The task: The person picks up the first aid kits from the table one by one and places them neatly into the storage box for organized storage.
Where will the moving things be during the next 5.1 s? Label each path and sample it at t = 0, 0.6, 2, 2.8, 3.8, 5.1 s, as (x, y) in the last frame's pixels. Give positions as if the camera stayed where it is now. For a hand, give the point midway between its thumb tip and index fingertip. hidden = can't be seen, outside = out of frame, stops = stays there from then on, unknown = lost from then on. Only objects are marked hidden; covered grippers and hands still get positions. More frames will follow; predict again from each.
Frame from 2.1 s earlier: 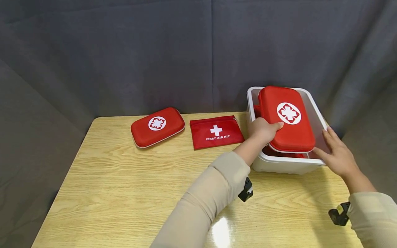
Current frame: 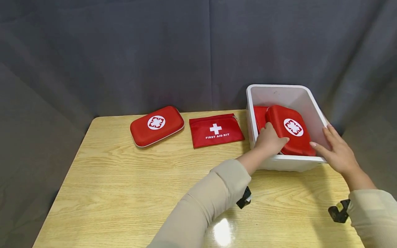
left hand: (276, 132) (248, 125) (199, 143) (200, 142) (193, 130) (186, 124)

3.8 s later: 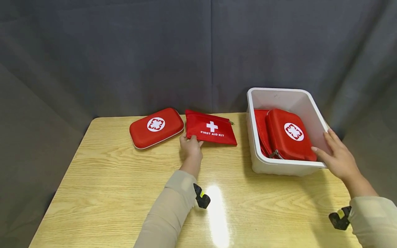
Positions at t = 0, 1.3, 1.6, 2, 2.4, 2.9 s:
flat red first aid pouch: (210, 129) (209, 132) (211, 125) (211, 119) (218, 116) (233, 113)
left hand: (193, 132) (186, 126) (186, 121) (184, 117) (190, 115) (202, 107)

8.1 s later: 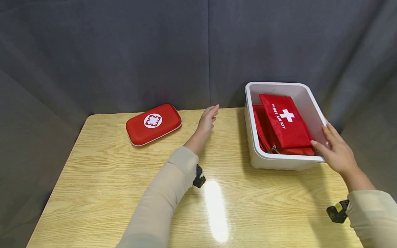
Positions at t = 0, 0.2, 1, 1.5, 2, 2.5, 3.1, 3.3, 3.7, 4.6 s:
red hard-shell first aid case: (153, 124) (153, 124) (153, 124) (153, 124) (153, 124) (153, 124) (152, 125) (151, 126) (153, 123) (179, 110)
left hand: (218, 107) (210, 107) (165, 118) (143, 129) (141, 135) (143, 136) (141, 136) (137, 136) (136, 131) (156, 115)

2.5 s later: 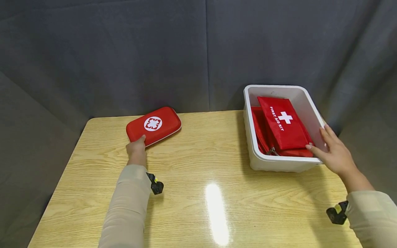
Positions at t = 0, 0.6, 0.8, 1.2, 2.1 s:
red hard-shell first aid case: (153, 127) (152, 127) (151, 128) (153, 126) (179, 113)
left hand: (143, 138) (141, 139) (137, 139) (136, 133) (156, 118)

